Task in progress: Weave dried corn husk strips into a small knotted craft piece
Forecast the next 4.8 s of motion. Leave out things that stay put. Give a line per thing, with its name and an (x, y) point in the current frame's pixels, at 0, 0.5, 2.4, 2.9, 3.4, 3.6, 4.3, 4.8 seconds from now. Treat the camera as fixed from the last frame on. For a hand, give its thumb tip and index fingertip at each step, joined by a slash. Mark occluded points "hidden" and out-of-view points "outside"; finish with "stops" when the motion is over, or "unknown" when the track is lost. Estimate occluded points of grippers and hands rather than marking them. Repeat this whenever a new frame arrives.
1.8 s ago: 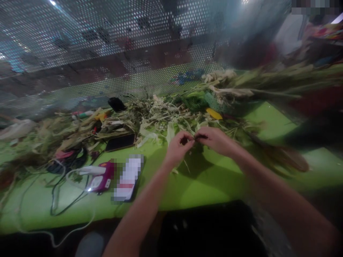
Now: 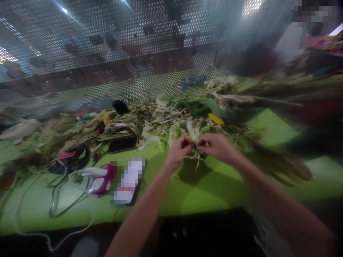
knotted corn husk craft piece: (195, 146) (194, 146) hidden hidden hidden (199, 140) (195, 143) (197, 144)
right hand: (199, 148)/(198, 149) (199, 147)/(195, 146) (201, 140)/(197, 139) (140, 196)/(140, 197) (151, 170)/(149, 167) (194, 132)/(194, 130) (198, 146)/(198, 142) (200, 143)/(202, 146)

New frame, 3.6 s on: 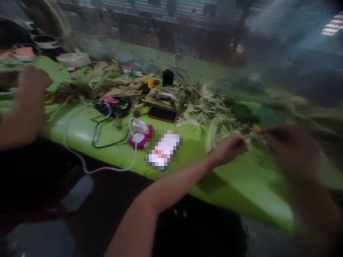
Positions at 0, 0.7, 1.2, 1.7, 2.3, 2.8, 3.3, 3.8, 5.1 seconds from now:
knotted corn husk craft piece: (249, 144) (247, 145) (248, 146) (243, 148) (242, 148) (242, 147) (242, 148) (240, 148) (239, 149)
left hand: (244, 148)/(246, 149) (251, 144)/(243, 143) (251, 144)/(239, 142) (248, 143)/(235, 143) (242, 149)/(232, 144) (239, 150)/(238, 148) (236, 151)/(236, 150) (239, 148)/(234, 145) (242, 150)/(236, 145)
right hand: (261, 134)/(260, 132) (250, 149)/(246, 145) (252, 147)/(249, 151) (244, 148)/(247, 151) (249, 149)/(244, 154) (251, 148)/(246, 152) (252, 149)/(246, 154) (249, 151)/(247, 147) (245, 151)/(243, 152)

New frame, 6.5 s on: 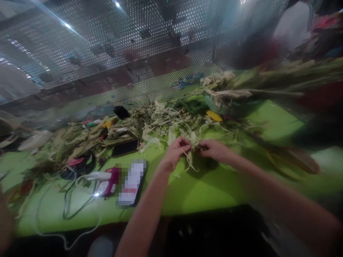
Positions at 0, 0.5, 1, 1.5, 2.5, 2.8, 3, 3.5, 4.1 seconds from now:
left hand: (192, 147)/(188, 145) (192, 148)/(188, 145) (193, 153)/(194, 150) (194, 144)/(190, 145) (195, 149)/(192, 147) (194, 147)/(197, 146) (194, 147)/(196, 145) (196, 147)/(194, 146) (193, 146)/(196, 145)
right hand: (199, 154)/(196, 154) (198, 154)/(197, 155) (195, 150)/(199, 151) (200, 144)/(199, 143) (198, 148)/(197, 149) stops

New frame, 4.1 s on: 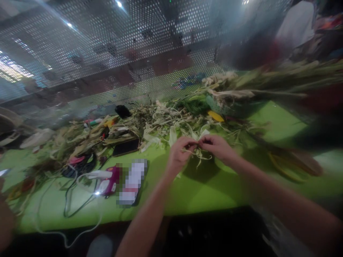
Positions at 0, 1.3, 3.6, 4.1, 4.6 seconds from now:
knotted corn husk craft piece: (198, 146) (192, 144) (188, 136) stops
yellow-handled scissors: (274, 156) (274, 156) (280, 157) (217, 164) (214, 162)
left hand: (194, 146)/(197, 145) (191, 141)/(190, 142) (187, 140)/(188, 140) stops
right hand: (198, 146)/(199, 147) (196, 145)/(200, 149) (278, 164)/(276, 149) (224, 170)/(219, 155) (220, 165)/(216, 154)

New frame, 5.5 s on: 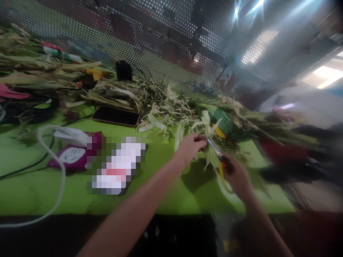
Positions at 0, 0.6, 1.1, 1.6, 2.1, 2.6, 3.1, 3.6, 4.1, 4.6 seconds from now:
knotted corn husk craft piece: (207, 138) (208, 139) (205, 137) (205, 134) (206, 135) (217, 134) (211, 135) (212, 139) (211, 138) (209, 140)
yellow-handled scissors: (221, 159) (222, 160) (228, 161) (242, 168) (259, 176) stops
left hand: (207, 143)/(207, 143) (206, 144)/(206, 144) (205, 142)/(204, 142) (205, 139)/(202, 137) (209, 142)/(203, 140) (209, 142)/(204, 140) (210, 140)/(202, 140) (211, 142)/(202, 143) stops

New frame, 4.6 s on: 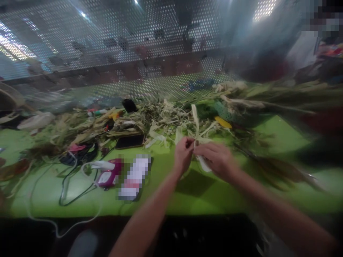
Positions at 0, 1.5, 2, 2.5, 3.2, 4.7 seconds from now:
right hand: (200, 154)/(192, 154) (204, 148)/(200, 145) (208, 145)/(202, 146) (203, 145)/(199, 145) (203, 140)/(207, 144) (202, 144)/(203, 145)

